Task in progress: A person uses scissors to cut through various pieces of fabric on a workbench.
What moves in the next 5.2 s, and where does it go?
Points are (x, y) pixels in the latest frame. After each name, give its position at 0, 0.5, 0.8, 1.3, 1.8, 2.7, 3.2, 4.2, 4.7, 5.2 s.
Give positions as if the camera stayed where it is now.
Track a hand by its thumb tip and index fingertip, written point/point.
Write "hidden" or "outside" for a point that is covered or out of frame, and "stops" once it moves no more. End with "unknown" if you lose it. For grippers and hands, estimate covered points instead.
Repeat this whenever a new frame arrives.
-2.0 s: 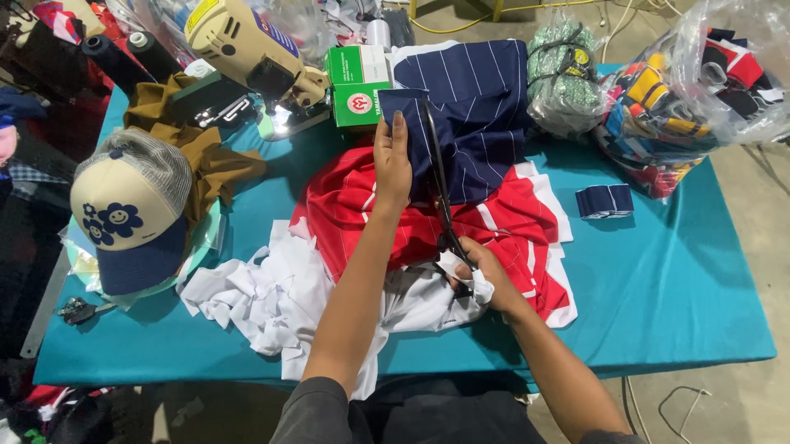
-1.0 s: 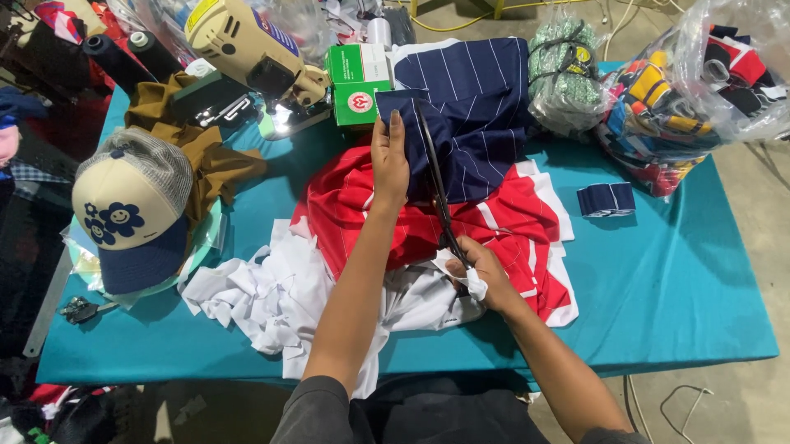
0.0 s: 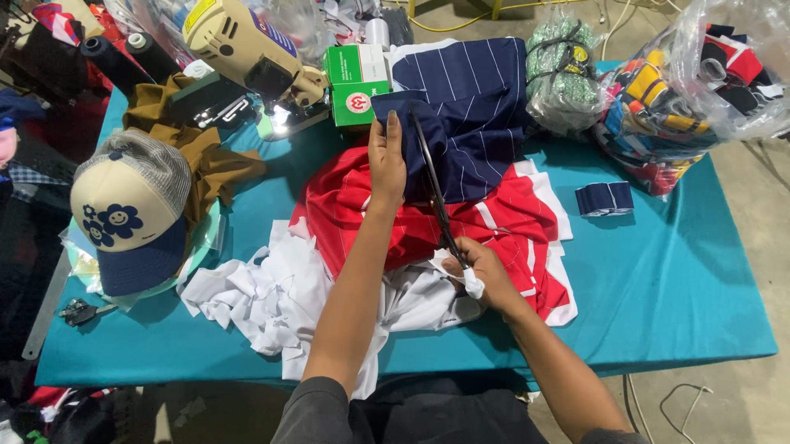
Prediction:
large black tailor's scissors: (441, 216) (472, 246) (457, 255) stops
left hand: (386, 126)/(392, 117) (366, 115)/(371, 116) (375, 126)/(373, 122) (428, 151)/(408, 104) (417, 133)/(407, 112) (451, 166)/(437, 102) (438, 152)/(427, 101) (437, 140)/(443, 136) (407, 131)/(402, 156) (409, 126)/(405, 153)
right hand: (441, 259)/(444, 260) (505, 304)/(508, 287) (502, 298)/(489, 263) (448, 192)/(453, 162) (488, 165)/(484, 153) (458, 187)/(480, 152) (482, 168)/(470, 155) (484, 156)/(484, 143) (548, 165)/(525, 143) (512, 163)/(503, 140)

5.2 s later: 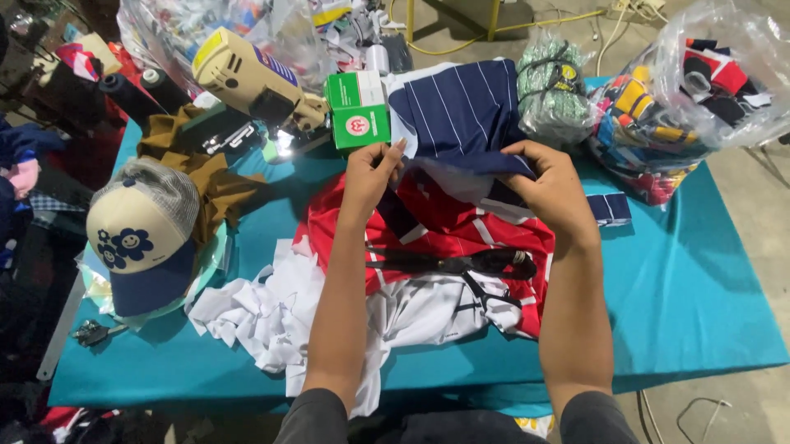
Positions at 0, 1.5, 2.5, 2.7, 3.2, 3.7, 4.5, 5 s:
large black tailor's scissors: (457, 264) (457, 264) (453, 262) (454, 262) (458, 263) (493, 228) (459, 249) (445, 232)
navy pinstriped fabric: (457, 131) (449, 120) (450, 131) stops
left hand: (404, 143)/(401, 169) (400, 137)/(402, 120) (400, 172)/(387, 162) (403, 177)/(377, 164) (399, 165)/(393, 157) (391, 140)/(374, 139) (385, 128)/(397, 144) (407, 130)/(410, 138)
right hand: (502, 176)/(492, 154) (510, 150)/(493, 138) (505, 309)/(500, 273) (503, 300)/(501, 270) (495, 287)/(496, 278) (534, 279)/(527, 277) (509, 287)/(493, 279) (472, 275)/(458, 266)

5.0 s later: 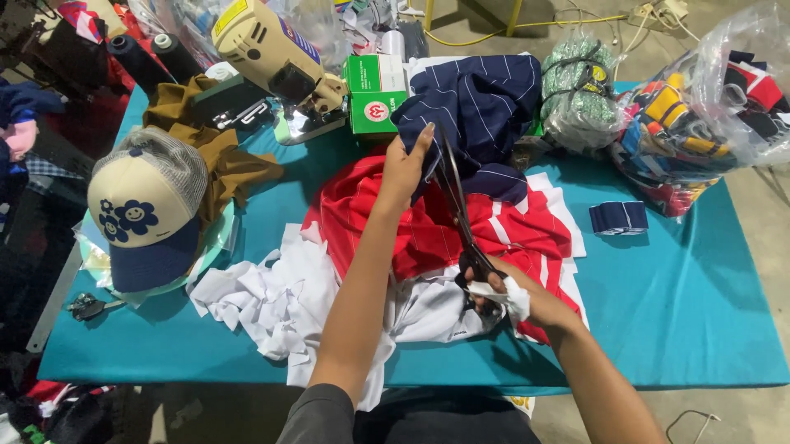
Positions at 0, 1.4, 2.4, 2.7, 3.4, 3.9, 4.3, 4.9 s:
large black tailor's scissors: (464, 231) (462, 199) (461, 200) (461, 202) (491, 220) (478, 225) (477, 229) (471, 234)
left hand: (433, 123)/(434, 131) (422, 139)/(438, 130) (428, 130)/(446, 138) (425, 131)/(442, 139) (413, 132)/(415, 138) (400, 135)/(405, 127) (390, 118)/(399, 131) (388, 130)/(397, 129)
right hand: (488, 277)/(472, 267) (463, 255)/(457, 248) (458, 256)/(461, 254) (459, 264)/(456, 257) (499, 270)/(482, 267) (498, 273)/(478, 270) (505, 276)/(482, 271) (508, 279)/(481, 274)

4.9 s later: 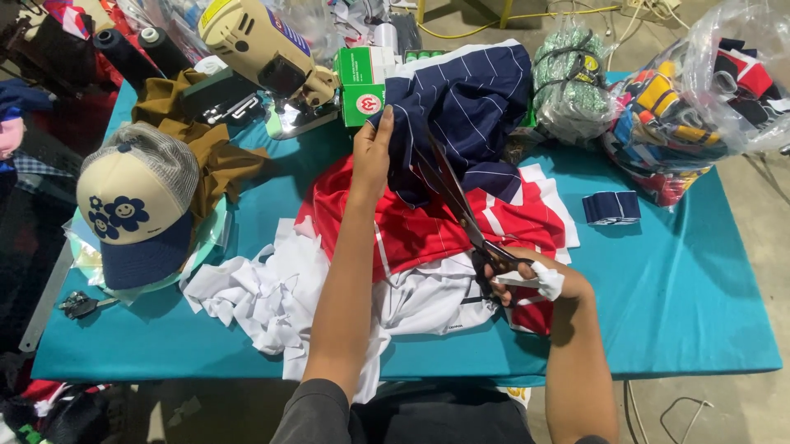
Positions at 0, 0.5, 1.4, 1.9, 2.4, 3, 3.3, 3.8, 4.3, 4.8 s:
large black tailor's scissors: (469, 224) (459, 203) (457, 199) (455, 199) (456, 199) (460, 199) (464, 197) stops
left hand: (384, 121)/(393, 120) (411, 131)/(423, 124) (413, 128)/(432, 134) (410, 130)/(429, 131) (408, 128)/(426, 128) (420, 130)/(438, 143) (431, 139)/(447, 136) (433, 127)/(436, 161) stops
right hand: (506, 268)/(479, 264) (468, 259)/(455, 252) (465, 257)/(454, 247) (463, 256)/(451, 248) (461, 255)/(453, 249) (468, 262)/(452, 248) (469, 257)/(455, 244) (463, 252)/(461, 247) (462, 248)/(461, 249) (464, 246)/(468, 244)

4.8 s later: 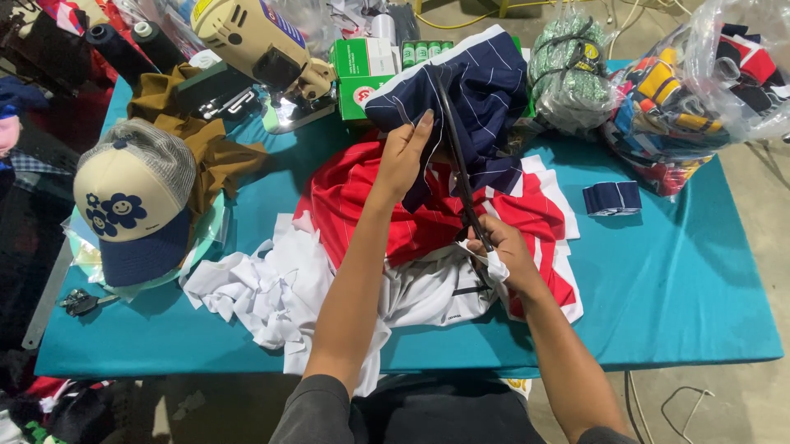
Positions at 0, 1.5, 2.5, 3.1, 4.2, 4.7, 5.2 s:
large black tailor's scissors: (465, 186) (461, 251) stops
navy pinstriped fabric: (465, 109) (452, 114) (493, 122) (489, 127) (466, 124) (466, 138) (471, 123)
left hand: (426, 118)/(427, 151) (398, 118)/(386, 96) (408, 132)/(396, 92) (300, 101)/(301, 74) (403, 138)/(406, 139) (430, 185)/(412, 174) (413, 121)/(409, 120)
right hand: (462, 239)/(466, 237) (490, 191)/(480, 167) (682, 127)/(695, 100) (691, 139)/(699, 117) (503, 153)/(507, 150) (493, 152)/(493, 151) (495, 145)/(495, 134)

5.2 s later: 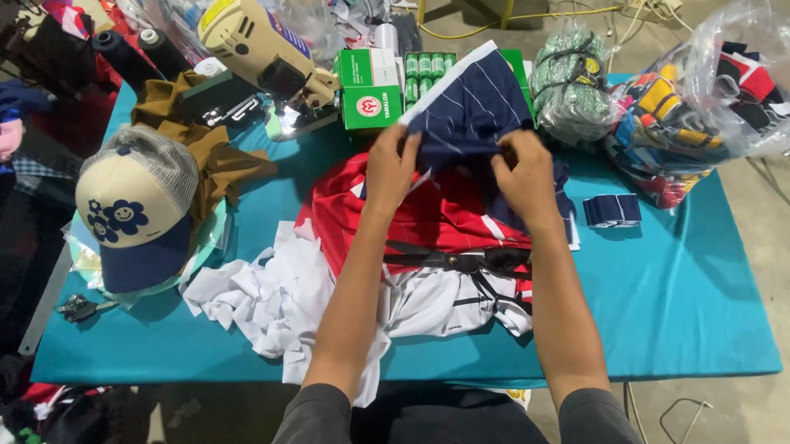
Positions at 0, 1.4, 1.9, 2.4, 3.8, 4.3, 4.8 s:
large black tailor's scissors: (462, 260) (462, 260) (462, 260) (465, 261) (504, 117) (511, 113) (504, 120)
navy pinstriped fabric: (474, 136) (478, 134) (490, 148) (487, 150) (476, 141) stops
left hand: (416, 133)/(413, 131) (421, 134)/(430, 135) (417, 125)/(421, 127) (406, 122)/(409, 123) (449, 146)/(430, 160) (486, 198)/(486, 165) (461, 152)/(457, 174)
right hand: (497, 158)/(497, 147) (494, 153)/(491, 145) (517, 278)/(512, 262) (521, 297)/(510, 275) (496, 186)/(495, 168) (485, 162)/(487, 156) (483, 168)/(492, 152)

